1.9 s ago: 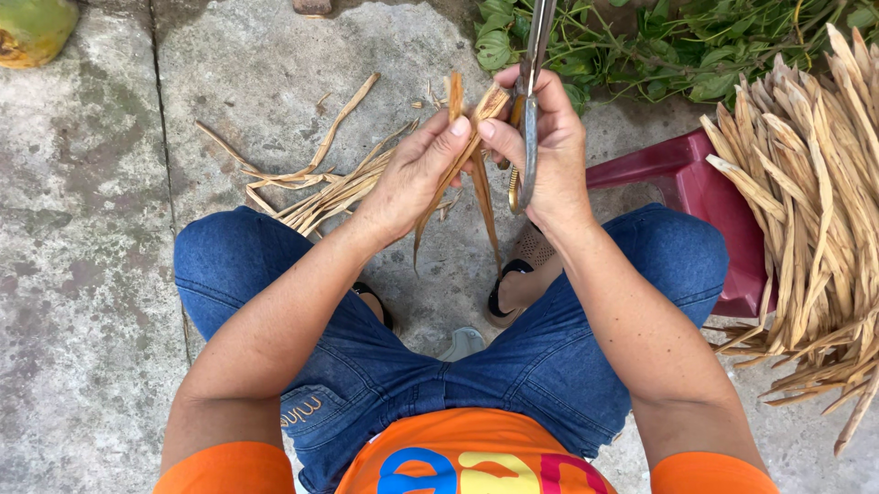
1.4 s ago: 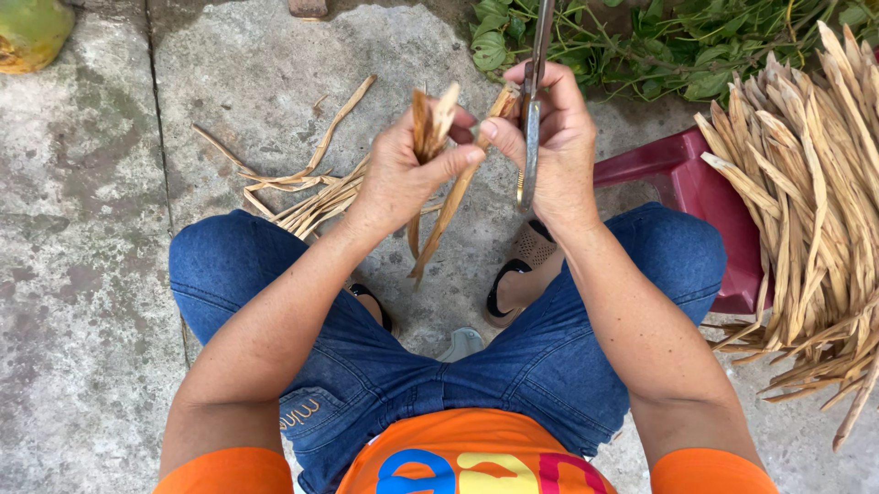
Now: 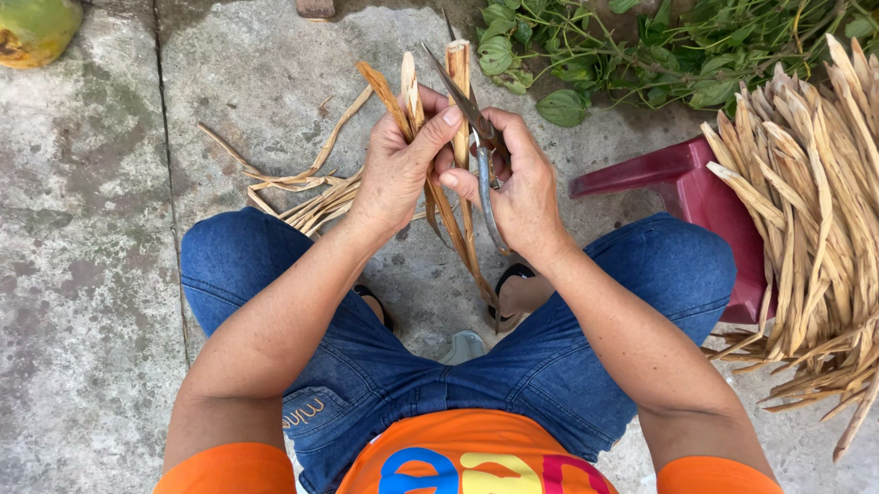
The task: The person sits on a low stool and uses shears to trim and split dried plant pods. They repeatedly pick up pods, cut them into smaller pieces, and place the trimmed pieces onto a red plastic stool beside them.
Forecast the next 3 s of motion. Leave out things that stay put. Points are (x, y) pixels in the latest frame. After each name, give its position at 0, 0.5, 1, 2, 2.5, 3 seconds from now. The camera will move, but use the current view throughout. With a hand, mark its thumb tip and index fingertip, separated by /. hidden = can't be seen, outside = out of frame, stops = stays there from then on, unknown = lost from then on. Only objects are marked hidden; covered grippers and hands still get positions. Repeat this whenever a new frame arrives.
metal shears: (479, 134) (487, 138) (489, 138) (487, 113) (526, 93) (571, 103)
bunch of dried pods with pale tips: (439, 156) (449, 163) (452, 165) (444, 156) (471, 138) (456, 156)
left hand: (452, 113)/(452, 119) (462, 120)/(460, 129) (464, 120)/(462, 128) (459, 115)/(463, 122) (490, 153)/(480, 133) (454, 111)/(466, 123)
right hand: (441, 178)/(481, 116) (445, 181)/(482, 118) (448, 174)/(474, 124) (462, 155)/(483, 107) (477, 133)/(510, 87) (518, 129)/(537, 76)

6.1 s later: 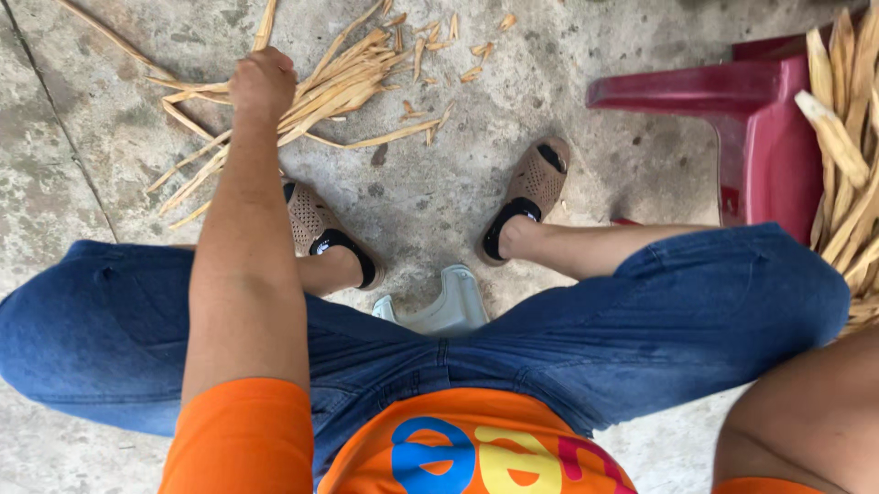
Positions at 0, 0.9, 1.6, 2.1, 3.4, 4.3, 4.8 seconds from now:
metal shears: hidden outside outside (708, 45) (548, 107) (505, 91) (512, 116)
single long dried pod: (265, 27) outside (589, 69) (496, 194) (508, 146) (478, 114) (383, 93)
left hand: (290, 63)/(288, 58) (302, 6)/(285, 11) (489, 166)/(519, 155) (542, 149)/(551, 132) (506, 75)/(505, 74) outside unknown
right hand: outside/(873, 120) (729, 46)/(728, 1) (695, 2)/outside (590, 115)/(681, 19) (490, 193)/(563, 88) (477, 168)/(485, 107) (492, 174)/(496, 122)

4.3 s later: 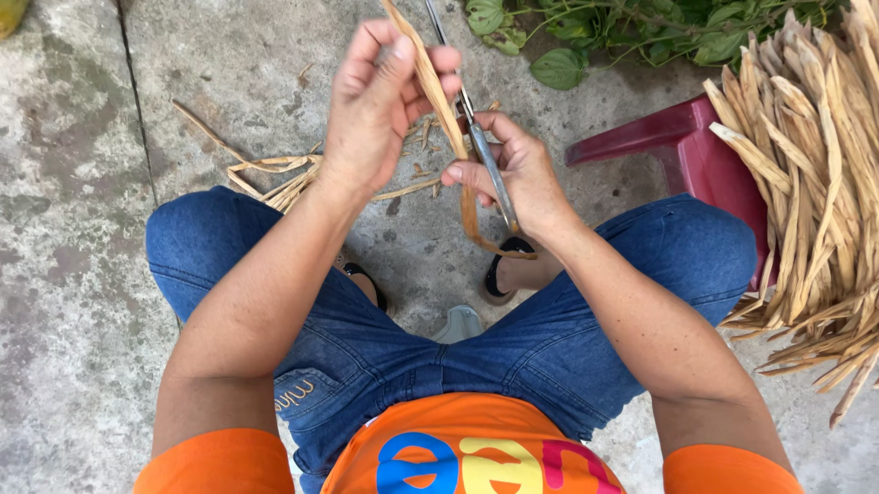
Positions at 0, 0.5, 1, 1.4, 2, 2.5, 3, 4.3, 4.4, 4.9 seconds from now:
metal shears: (467, 113) (479, 138) (510, 116) (519, 91) (538, 81) (571, 62) (508, 89) (515, 97) (496, 106) (483, 108)
single long dried pod: (450, 130) (388, 131) hidden hidden hidden hidden hidden hidden hidden hidden
bunch of flat tan dried pods: hidden hidden hidden hidden (370, 76) (492, 129) (454, 139) (413, 131) (414, 138) (425, 146)
right hand: (450, 165)/(456, 127) (468, 180)/(469, 145) (492, 157)/(504, 110) (498, 141)/(510, 96) (509, 124)/(524, 80) (520, 94)/(553, 65) (470, 137)/(491, 100) (466, 148)/(497, 78) (458, 158)/(492, 82) (447, 158)/(481, 96)

